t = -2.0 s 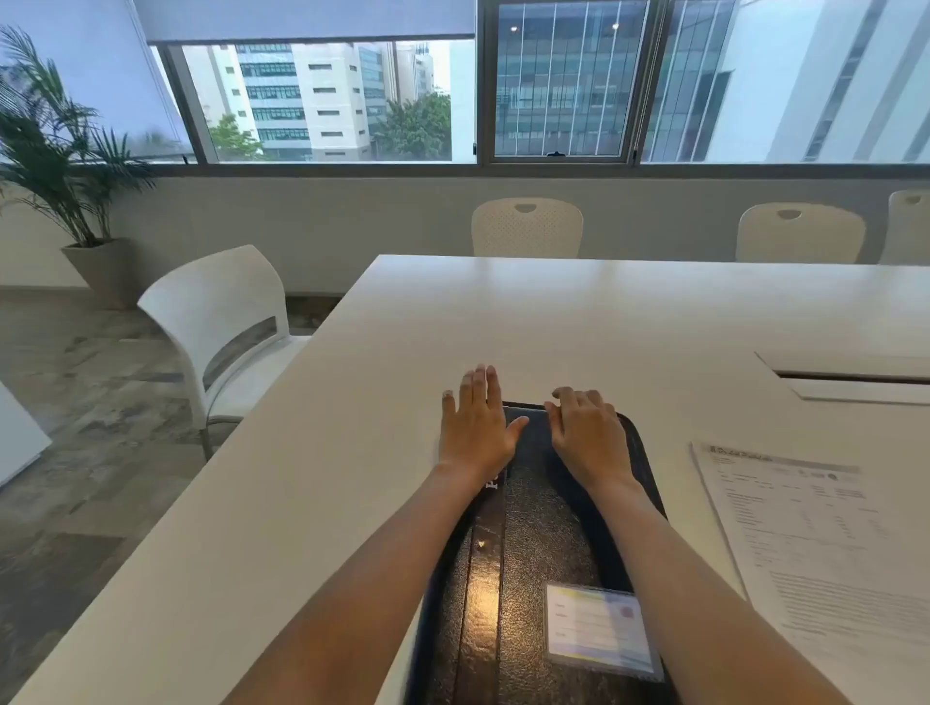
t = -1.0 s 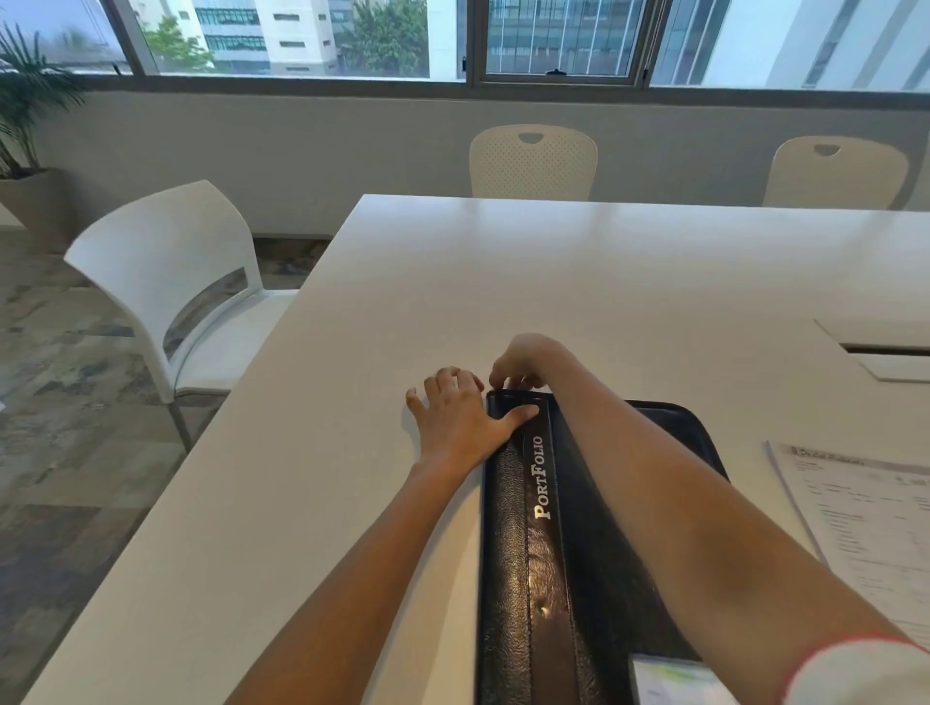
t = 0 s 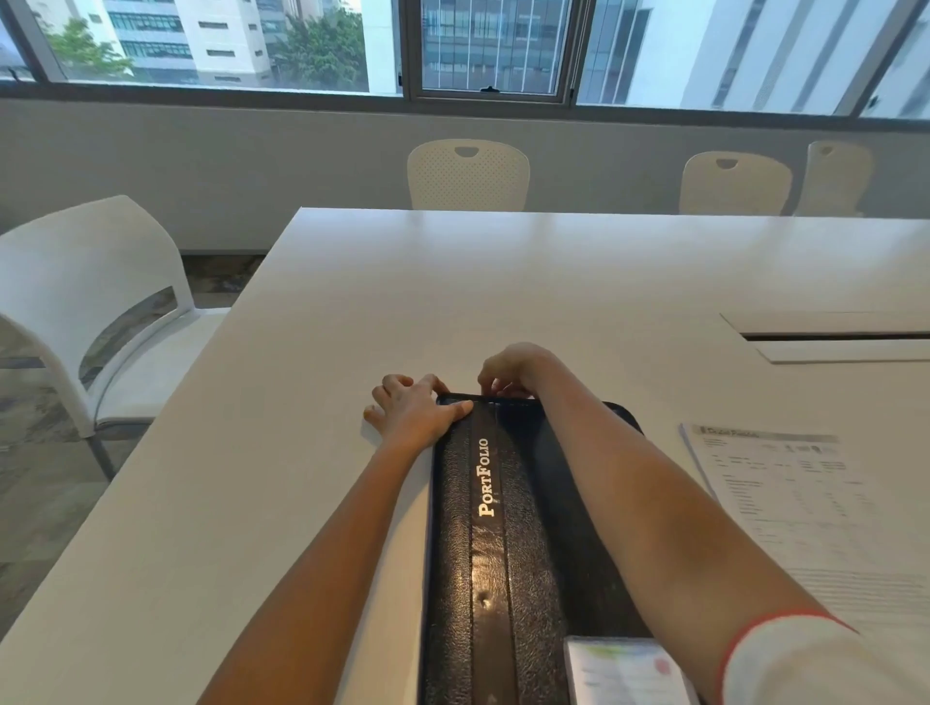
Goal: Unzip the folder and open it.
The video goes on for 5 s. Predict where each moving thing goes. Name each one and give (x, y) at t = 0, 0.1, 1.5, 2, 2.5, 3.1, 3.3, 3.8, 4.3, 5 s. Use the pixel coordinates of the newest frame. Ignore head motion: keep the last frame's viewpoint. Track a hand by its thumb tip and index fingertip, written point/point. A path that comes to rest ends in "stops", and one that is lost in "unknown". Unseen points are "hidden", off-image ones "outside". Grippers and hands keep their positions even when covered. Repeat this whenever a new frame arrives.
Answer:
black zippered portfolio folder: (545, 538) (543, 537) (532, 547) (534, 546) (538, 558) (556, 573) (554, 577) (560, 578) (560, 578) (570, 594)
left hand: (466, 403)/(439, 390) (465, 400)/(441, 391) (550, 393)/(542, 385) (579, 389)/(577, 392) (577, 391)/(572, 391) (713, 578)/(696, 571) (717, 579)/(696, 570) (712, 575)/(683, 569) (733, 624)/(712, 597) outside
right hand: (482, 390)/(486, 395) (485, 389)/(489, 395) (623, 421)/(611, 417) (638, 441)/(638, 440) (695, 577)/(689, 563) (720, 617)/(713, 610) (742, 665)/(735, 658) outside outside outside

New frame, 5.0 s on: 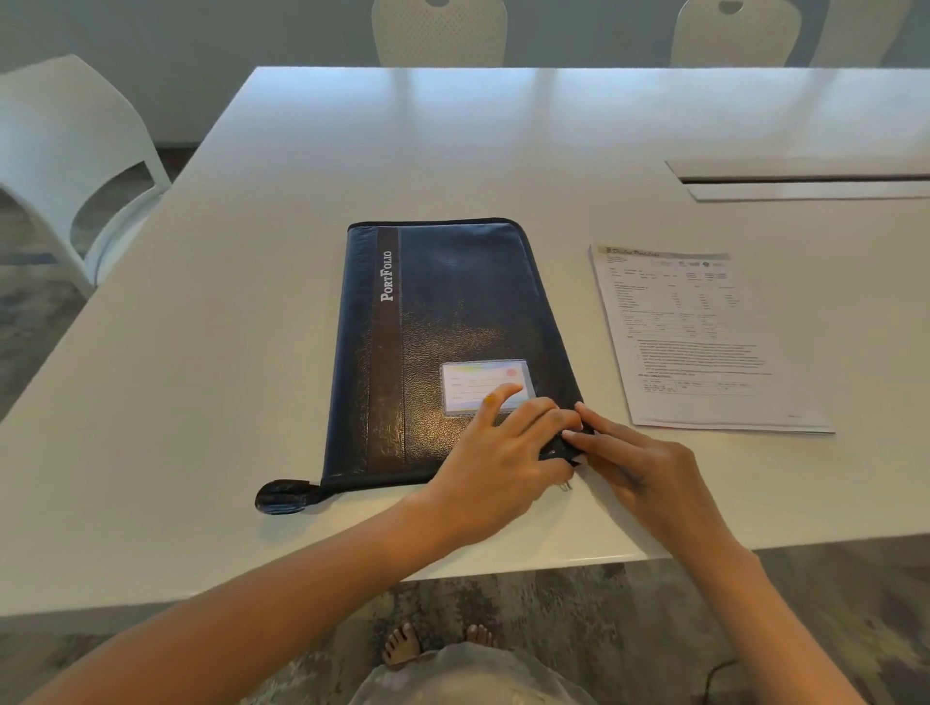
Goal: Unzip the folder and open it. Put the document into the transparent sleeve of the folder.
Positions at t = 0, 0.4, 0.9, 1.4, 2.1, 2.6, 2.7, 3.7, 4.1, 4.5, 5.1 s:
black zippered portfolio folder: (448, 334) (447, 331) (449, 332) (446, 333) (428, 329) (294, 343) (295, 352) (325, 355) (325, 344) stops
left hand: (546, 471)/(563, 467) (466, 488)/(490, 486) (339, 515)/(363, 500) (310, 547)/(331, 526) (478, 400)/(437, 295) (151, 304)/outside (91, 323)/outside (126, 427)/(74, 403) (272, 406)/(239, 343) (308, 419)/(279, 352) (606, 370)/(582, 311)
right hand: (585, 467)/(568, 432) (589, 461)/(574, 431) (587, 451)/(578, 427) (595, 462)/(579, 429) (504, 343)/(500, 292) (365, 354)/(351, 297) (392, 366)/(386, 318) (421, 376)/(426, 342) (423, 377)/(427, 343) (426, 375)/(439, 337) (702, 339)/(775, 345)

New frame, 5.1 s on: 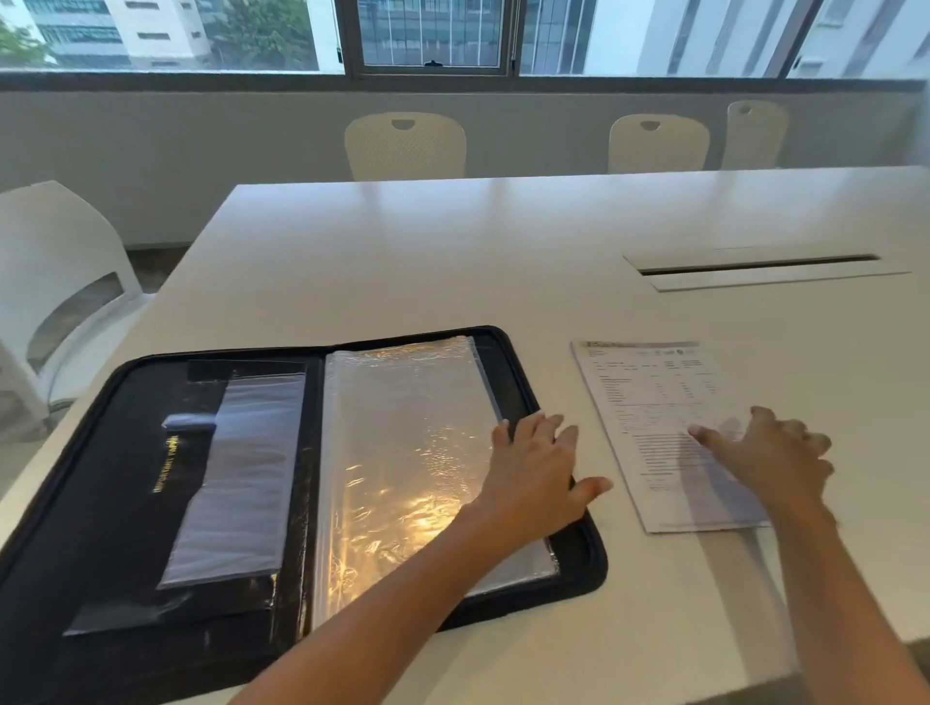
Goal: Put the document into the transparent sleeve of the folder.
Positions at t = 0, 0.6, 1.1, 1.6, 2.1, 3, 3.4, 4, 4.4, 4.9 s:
black zippered portfolio folder: (308, 472) (308, 472) (308, 472) (308, 472) (308, 472) (308, 472) (308, 472) (316, 467) (317, 462) (328, 436)
printed paper document: (676, 426) (690, 425) (744, 291) (741, 308) (667, 253) (556, 376) (559, 381) (667, 337) (667, 349) (648, 340)
left hand: (612, 478)/(577, 415) (647, 504)/(617, 427) (635, 297)/(645, 296) (625, 326)/(642, 312) (583, 303)/(592, 288) (507, 376)/(498, 372) (477, 373)/(465, 368) (547, 396)/(487, 362) (552, 419)/(510, 374) (558, 552)/(554, 467)
right hand: (694, 432)/(762, 432) (734, 413)/(740, 419) (782, 344)/(773, 315) (750, 360)/(734, 339) (751, 363)/(750, 335) (605, 408)/(602, 387) (616, 409)/(614, 387) (703, 387)/(705, 370) (697, 394)/(700, 374) (676, 388)/(684, 364)

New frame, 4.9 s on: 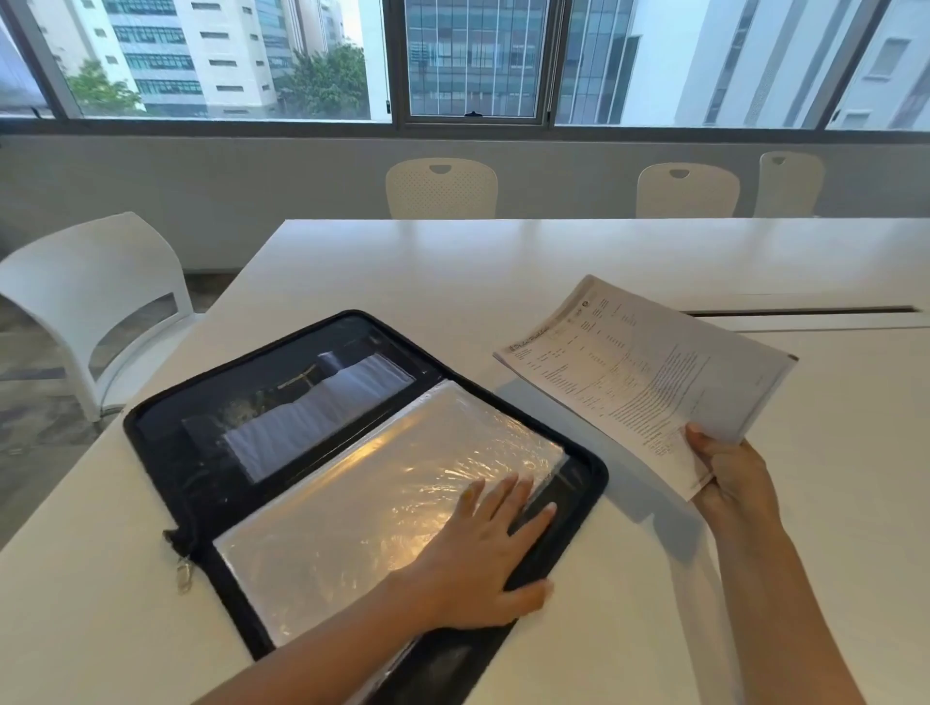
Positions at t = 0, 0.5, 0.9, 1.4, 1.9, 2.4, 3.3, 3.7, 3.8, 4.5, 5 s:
black zippered portfolio folder: (341, 451) (349, 448) (346, 449) (344, 446) (350, 445) (355, 441) (337, 445) (344, 440) (343, 439) (355, 439) (360, 447)
printed paper document: (651, 378) (654, 393) (683, 401) (665, 401) (648, 400) (658, 402) (617, 419) (582, 411) (575, 419) (569, 430) (491, 474)
left hand: (552, 582)/(554, 498) (521, 493)/(538, 458) (513, 458)/(519, 459) (515, 436)/(520, 434) (527, 462)/(530, 457) (525, 455)/(532, 449) (462, 386)/(466, 385) (475, 390)/(478, 390) (495, 401)/(482, 388) (545, 508)/(528, 451) (561, 509)/(537, 452)
right hand: (683, 428)/(693, 406) (689, 445)/(699, 420) (718, 453)/(728, 429) (712, 440)/(714, 419) (705, 431)/(704, 413) (729, 423)/(715, 408) (687, 436)/(670, 433) (648, 410)/(628, 409) (641, 413)/(621, 411) (637, 416)/(621, 414) (562, 441)/(552, 429)

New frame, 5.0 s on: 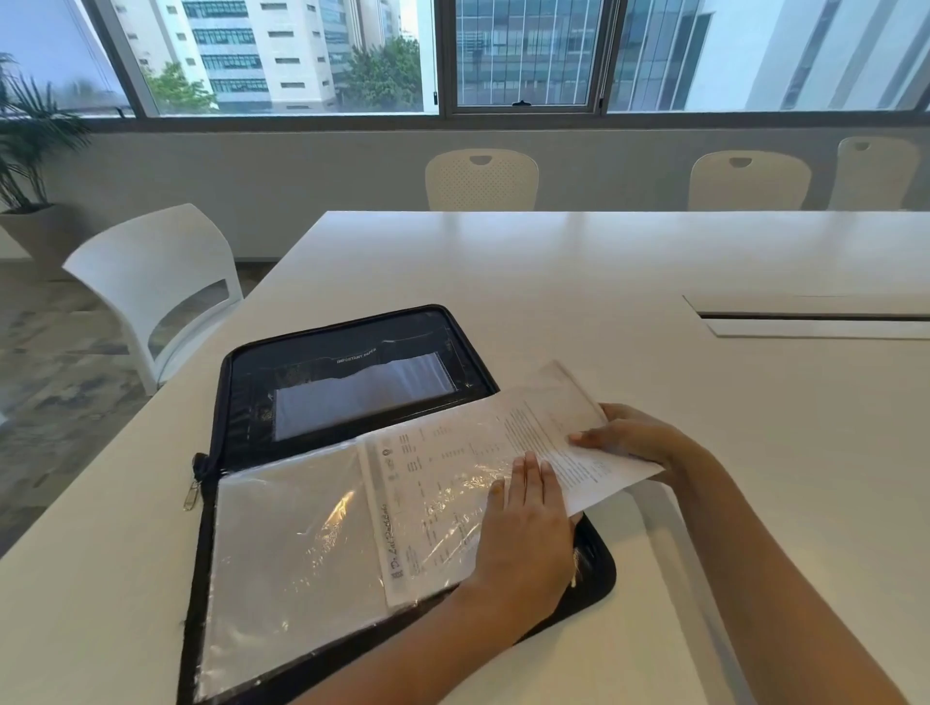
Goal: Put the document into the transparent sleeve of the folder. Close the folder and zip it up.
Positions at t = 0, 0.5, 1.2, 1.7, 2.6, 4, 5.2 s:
black zippered portfolio folder: (366, 436) (361, 439) (353, 438) (351, 437) (347, 437) (349, 432) (359, 445)
printed paper document: (494, 472) (471, 492) (357, 540) (343, 540) (331, 516) stops
left hand: (564, 515)/(544, 454) (569, 517)/(548, 458) (571, 514)/(550, 455) (572, 512)/(546, 456) (570, 541)/(571, 528) (263, 368)/(240, 365) (178, 389)/(171, 393)
right hand: (573, 444)/(565, 431) (591, 436)/(585, 428) (518, 442)/(518, 451) (495, 453)/(507, 459) (559, 522)/(557, 538) (597, 451)/(606, 461) (536, 419)/(555, 395)

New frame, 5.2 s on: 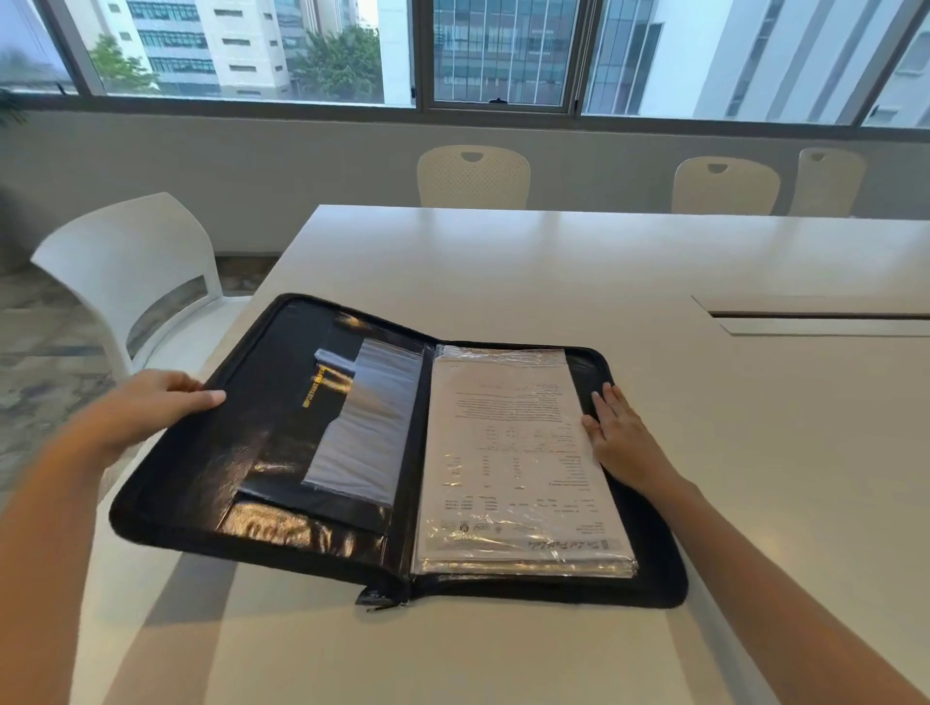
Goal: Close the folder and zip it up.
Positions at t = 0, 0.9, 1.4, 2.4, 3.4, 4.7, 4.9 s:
black zippered portfolio folder: (414, 451) (510, 465) (550, 439) (545, 457) (541, 462) (550, 466) (560, 467)
left hand: (225, 397)/(211, 401) (539, 291)/(539, 268) (674, 418)/(642, 379) (567, 512)/(555, 454) (405, 610)/(416, 609) (435, 611)/(441, 605) (513, 643)/(509, 560)
right hand: (585, 419)/(598, 394) (560, 299)/(535, 283) (660, 400)/(634, 386) (572, 485)/(597, 445) (392, 630)/(425, 630) (536, 640)/(537, 641) (527, 650)/(533, 651)

